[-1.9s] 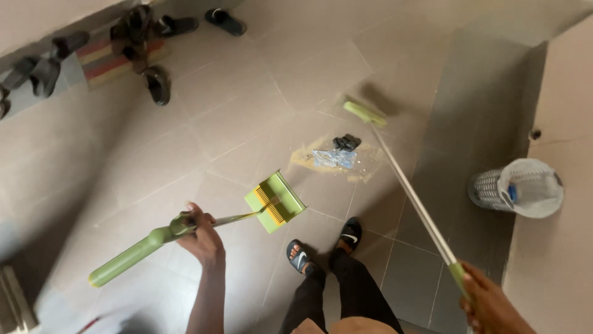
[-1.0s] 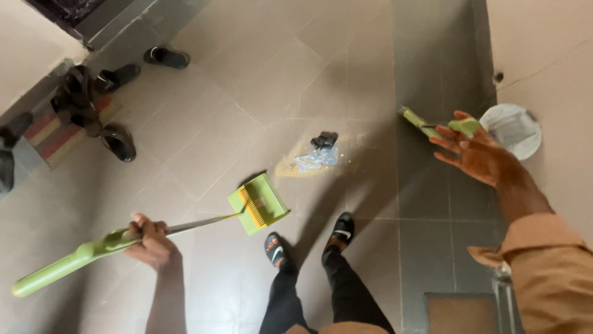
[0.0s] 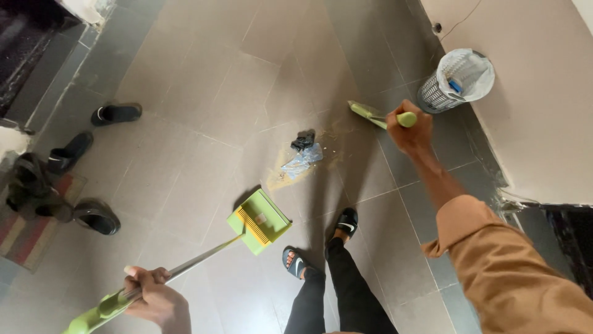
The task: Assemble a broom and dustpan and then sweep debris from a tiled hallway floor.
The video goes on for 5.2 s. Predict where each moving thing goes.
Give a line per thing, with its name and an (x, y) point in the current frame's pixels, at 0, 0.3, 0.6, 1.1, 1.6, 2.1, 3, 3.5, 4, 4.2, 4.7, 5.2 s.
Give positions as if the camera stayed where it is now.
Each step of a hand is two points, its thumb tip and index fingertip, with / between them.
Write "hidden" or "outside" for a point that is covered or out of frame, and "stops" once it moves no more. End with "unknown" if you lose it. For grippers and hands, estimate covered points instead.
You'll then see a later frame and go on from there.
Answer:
green broom with metal shaft: (378, 117) (356, 135) (365, 131) (340, 120) (319, 131) (292, 158) (288, 188) (314, 127) (268, 165) (265, 202) (266, 155) (235, 186)
green long-handled dustpan: (257, 222) (257, 220) (256, 221) (246, 228) (247, 226) (235, 229) (225, 243) (227, 238) (221, 240) (222, 243) (221, 246) (215, 247)
crumpled black plastic scrap: (303, 140) (303, 140) (303, 140) (303, 140) (303, 140) (267, 163) (222, 210) (216, 195) (216, 195) (216, 195) (216, 195) (207, 210)
blue and white plastic wrapper: (303, 161) (303, 161) (303, 161) (303, 161) (303, 161) (280, 177) (246, 233) (236, 236) stops
left hand: (143, 270)/(144, 273) (148, 258)/(150, 270) (150, 255)/(159, 268) (150, 247)/(168, 257) (153, 246)/(167, 261) (150, 247)/(165, 255) (150, 248)/(170, 260) (154, 252)/(170, 257) (145, 260)/(166, 265) (148, 261)/(167, 266) (144, 273)/(164, 277) (145, 277)/(156, 276)
right hand: (391, 113)/(395, 114) (371, 125)/(374, 129) (393, 106)/(393, 115) (337, 96)/(349, 110) (306, 94)/(318, 107) (275, 118)/(290, 135) (305, 138)/(311, 150) (329, 64)/(337, 66) (268, 130)/(276, 142) (270, 162)/(278, 174) (274, 110)/(283, 129) (237, 174)/(248, 185)

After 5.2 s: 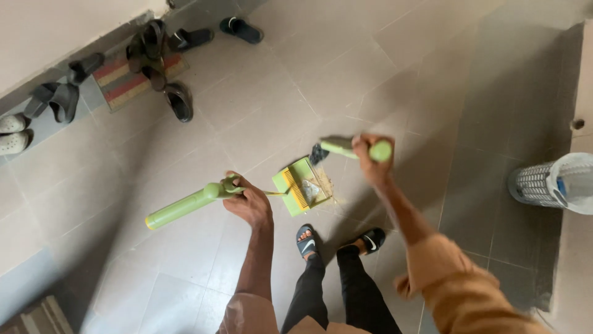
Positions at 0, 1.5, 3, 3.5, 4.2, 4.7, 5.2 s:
green broom with metal shaft: (350, 148) (373, 190) (413, 162) (355, 192) (427, 165) (374, 199) (361, 208)
green long-handled dustpan: (298, 187) (290, 196) (291, 208) (284, 204) (286, 205) (287, 205) (276, 207)
blue and white plastic wrapper: (310, 189) (310, 189) (310, 189) (295, 205) (295, 210) (280, 215) (280, 215)
left hand: (235, 174)/(242, 180) (230, 171)/(238, 178) (206, 185)/(218, 190) (218, 185)/(226, 192) (226, 181)/(234, 192) (224, 180)/(235, 188) (222, 183)/(233, 198)
right hand: (359, 140)/(362, 155) (440, 172)/(433, 192) (483, 143)/(474, 163) (418, 181)/(411, 199) (496, 152)/(485, 174) (397, 177)/(395, 191) (417, 184)/(412, 204)

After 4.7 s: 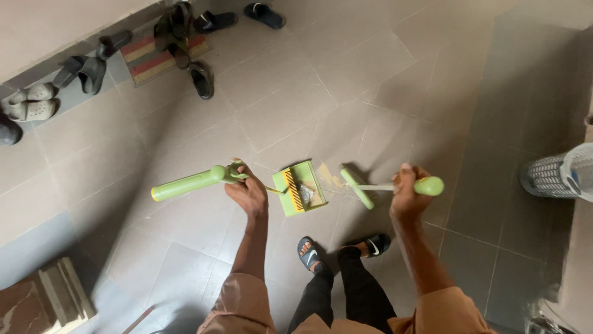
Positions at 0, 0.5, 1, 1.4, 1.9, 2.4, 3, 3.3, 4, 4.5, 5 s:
green broom with metal shaft: (382, 187) (370, 192) (385, 133) (340, 184) (377, 165) (362, 134) (349, 196) (386, 163) (310, 140) (327, 191) (385, 172)
green long-handled dustpan: (296, 189) (286, 190) (288, 189) (284, 189) (285, 192) (283, 192) (278, 196) (280, 194) (267, 198) (263, 200) (272, 201)
left hand: (238, 161)/(247, 170) (236, 163)/(245, 179) (234, 162)/(243, 176) (228, 164)/(240, 170) (224, 171)/(236, 180) (221, 184)/(232, 194) (221, 187)/(230, 198) (221, 188)/(231, 199) (202, 201)/(214, 211) (210, 198)/(220, 210) (222, 188)/(229, 209)
right hand: (406, 167)/(404, 181) (426, 171)/(420, 190) (413, 106)/(411, 118) (353, 165)/(358, 183) (433, 140)/(428, 167) (374, 131)/(377, 145) (406, 186)/(402, 203) (471, 148)/(457, 169) (307, 146)/(319, 155) (366, 184)/(366, 192) (465, 165)/(464, 190)

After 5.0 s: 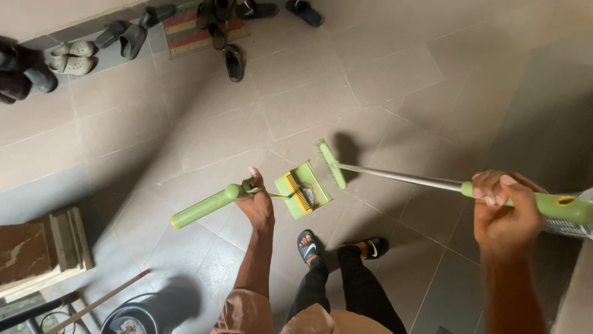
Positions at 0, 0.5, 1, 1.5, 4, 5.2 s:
green broom with metal shaft: (422, 181) (507, 202) (538, 244) (566, 269) (359, 91) (331, 163)
green long-handled dustpan: (300, 190) (348, 174) (420, 160) (459, 164) (308, 235) (312, 241)
crumpled black plastic scrap: hidden hidden (415, 157) (452, 159) hidden hidden
blue and white plastic wrapper: (309, 195) (356, 180) (426, 165) (455, 169) (308, 237) (316, 226)
left hand: (254, 169)/(257, 190) (230, 167)/(239, 187) (230, 173)/(239, 186) (247, 154)/(258, 167) outside (257, 296)/(279, 308)
right hand: (508, 188)/(502, 212) outside outside outside (354, 66)/(366, 71) (350, 163)/(357, 161)

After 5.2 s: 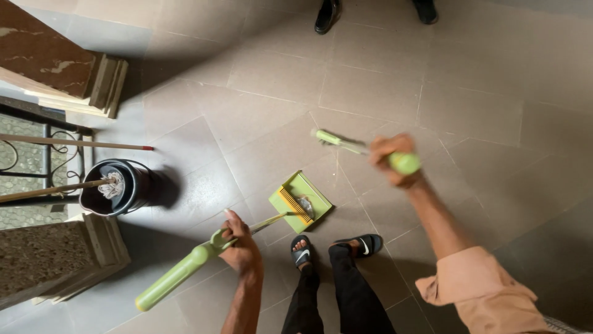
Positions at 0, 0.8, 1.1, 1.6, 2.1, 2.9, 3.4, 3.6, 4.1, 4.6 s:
green broom with metal shaft: (357, 148) (377, 155) (360, 166) (340, 177) (325, 219) (303, 214) (336, 194) (328, 200) (329, 220) (322, 187)
green long-handled dustpan: (299, 202) (286, 214) (276, 222) (266, 223) (244, 216) (240, 213) (246, 207) (245, 207) stops
blue and white plastic wrapper: (305, 204) (275, 207) stops
left hand: (229, 214)/(240, 235) (232, 204)/(244, 226) (232, 204)/(239, 228) (231, 203)/(239, 218) (205, 189)/(212, 195) (197, 182)/(205, 189) (198, 183)/(209, 197) (198, 188)/(209, 199) (193, 183)/(204, 195) (194, 183)/(204, 193)
right hand: (374, 157)/(380, 160) (392, 172)/(396, 161) (375, 191)/(371, 181) (347, 196)/(347, 193) (352, 215)/(348, 216) (331, 210)/(327, 218) (369, 203)/(363, 206) (353, 208)/(351, 214) (381, 234)/(372, 236) (349, 198)/(345, 200)

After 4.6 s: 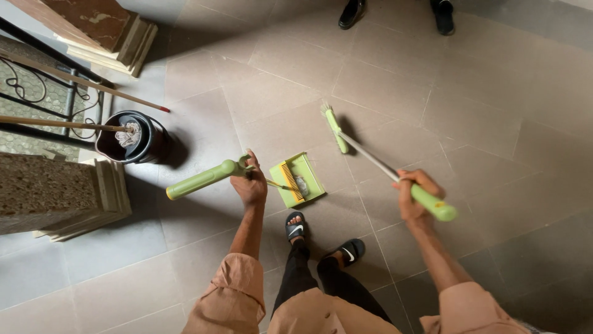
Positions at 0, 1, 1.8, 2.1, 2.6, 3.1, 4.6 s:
green broom with metal shaft: (380, 165) (380, 168) (408, 193) (415, 163) (350, 227) (398, 193) (337, 168)
green long-handled dustpan: (296, 180) (297, 183) (306, 185) (310, 184) (290, 193) (289, 199) (287, 202)
blue and white plastic wrapper: (301, 184) (301, 184) (301, 184) (301, 184) (299, 194) (294, 207) (294, 207)
left hand: (251, 155)/(258, 166) (249, 154)/(256, 163) (249, 155)/(255, 166) (250, 152)/(257, 164) (247, 164)/(252, 169) (254, 170)/(259, 182) (256, 174)/(260, 186)
right hand: (409, 175)/(403, 178) (416, 186)/(408, 186) (459, 213)/(450, 213) (446, 167)/(440, 171) (383, 243)/(376, 241) (440, 205)/(432, 208) (332, 181)/(336, 188)

